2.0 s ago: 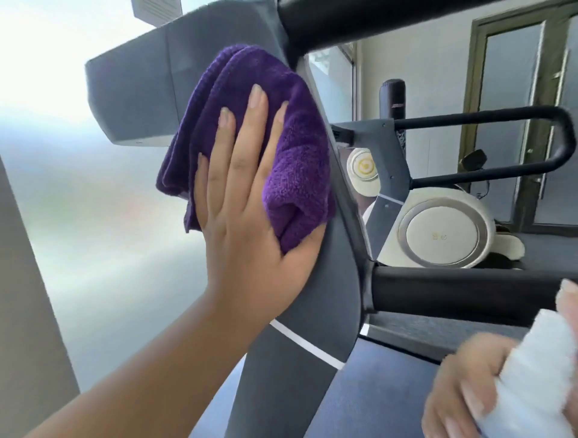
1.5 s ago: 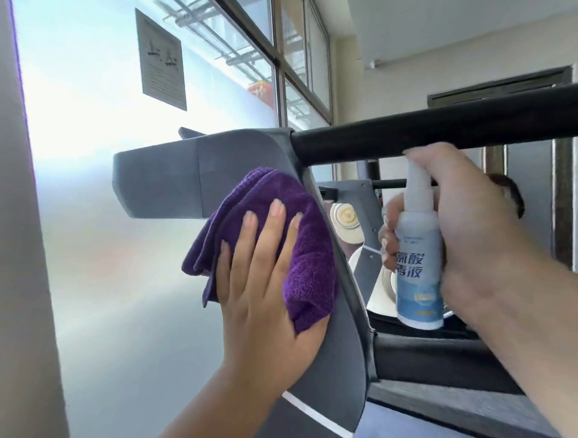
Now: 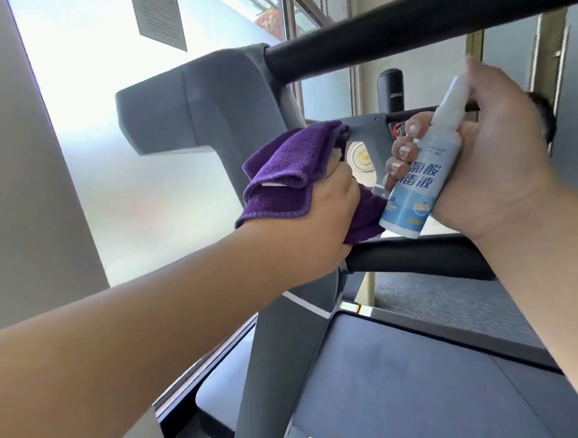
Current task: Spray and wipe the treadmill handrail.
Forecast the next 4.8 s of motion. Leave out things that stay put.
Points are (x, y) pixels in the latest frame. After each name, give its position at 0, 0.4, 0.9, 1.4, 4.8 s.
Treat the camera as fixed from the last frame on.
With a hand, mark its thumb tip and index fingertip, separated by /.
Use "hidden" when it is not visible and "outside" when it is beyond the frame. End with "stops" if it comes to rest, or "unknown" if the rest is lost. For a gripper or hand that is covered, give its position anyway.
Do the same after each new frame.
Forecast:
purple cloth: (303, 181) (303, 205) (282, 247) (261, 270) hidden
small white and blue spray bottle: (424, 167) (420, 186) hidden hidden hidden
left hand: (343, 233)/(330, 211) (354, 237)/(345, 199) (327, 277)/(297, 223) (292, 291)/(268, 244) unknown
right hand: (457, 66)/(422, 131) (435, 72)/(419, 152) unknown

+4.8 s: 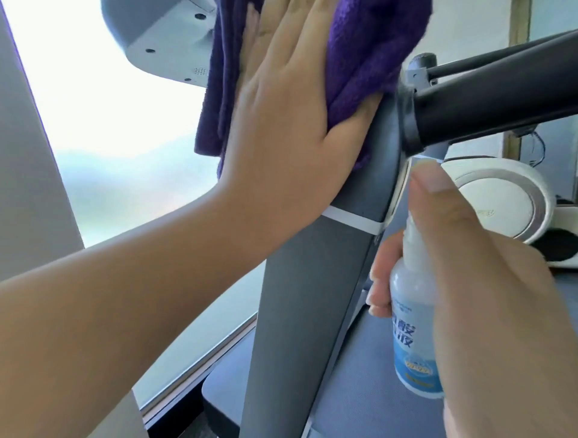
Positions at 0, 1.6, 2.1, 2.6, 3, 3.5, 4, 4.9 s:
purple cloth: hidden (278, 334) (279, 315) (280, 297) (277, 333) (276, 402) (264, 403) outside
small white and blue spray bottle: hidden hidden hidden (351, 392) (354, 401) outside (325, 427) hidden

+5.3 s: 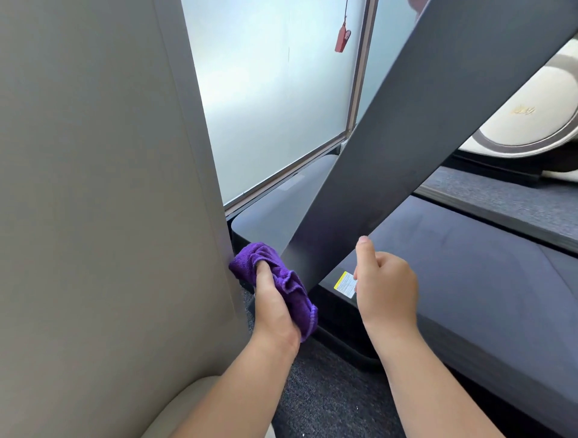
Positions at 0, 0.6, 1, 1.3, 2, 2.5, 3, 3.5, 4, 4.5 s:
purple cloth: (278, 282) (284, 302) (288, 297) (309, 247) (361, 151) (381, 180) (338, 237) (312, 261) (296, 278) (291, 285)
small white and blue spray bottle: hidden hidden hidden (365, 281) (370, 292) (374, 293) (377, 294) (375, 297) (365, 296) (367, 295)
left hand: (262, 256)/(283, 258) (268, 278)/(284, 283) (272, 267)/(286, 278) (315, 224)/(299, 229) (413, 177)/(378, 109) (421, 224)/(432, 175) (365, 262)/(368, 230) (327, 246)/(285, 232) (284, 247)/(283, 255) (276, 262)/(289, 267)
right hand: (368, 233)/(367, 283) (350, 246)/(365, 291) (350, 239)/(345, 288) (397, 246)/(352, 283) (391, 254)/(375, 268) (400, 262)/(380, 270) (394, 265)/(393, 269) (400, 262)/(372, 274) (392, 256)/(363, 273) (403, 241)/(369, 274)

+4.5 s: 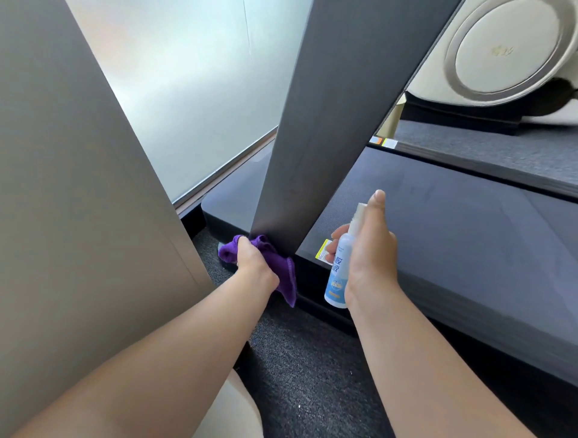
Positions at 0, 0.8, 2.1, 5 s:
purple cloth: (266, 260) (270, 249) (269, 281) (327, 91)
small white and blue spray bottle: (342, 260) (341, 243) (327, 262) (432, 178)
left hand: (246, 238)/(262, 241) (251, 217)/(269, 221) (252, 260)/(266, 261) (395, 94)/(316, 62)
right hand: (378, 194)/(343, 236) (372, 187)/(335, 228) (361, 209)/(323, 243) (519, 106)/(419, 162)

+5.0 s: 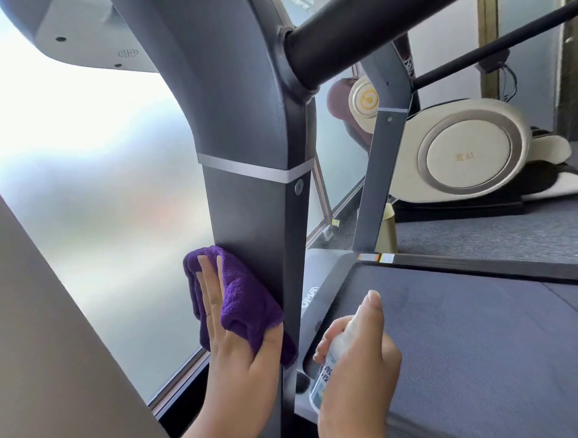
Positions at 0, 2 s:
purple cloth: (239, 303) (225, 314)
small white and blue spray bottle: (332, 363) (349, 433)
left hand: (278, 305)/(241, 272) (240, 317)/(247, 340)
right hand: (377, 294)/(329, 341) (369, 364)/(354, 401)

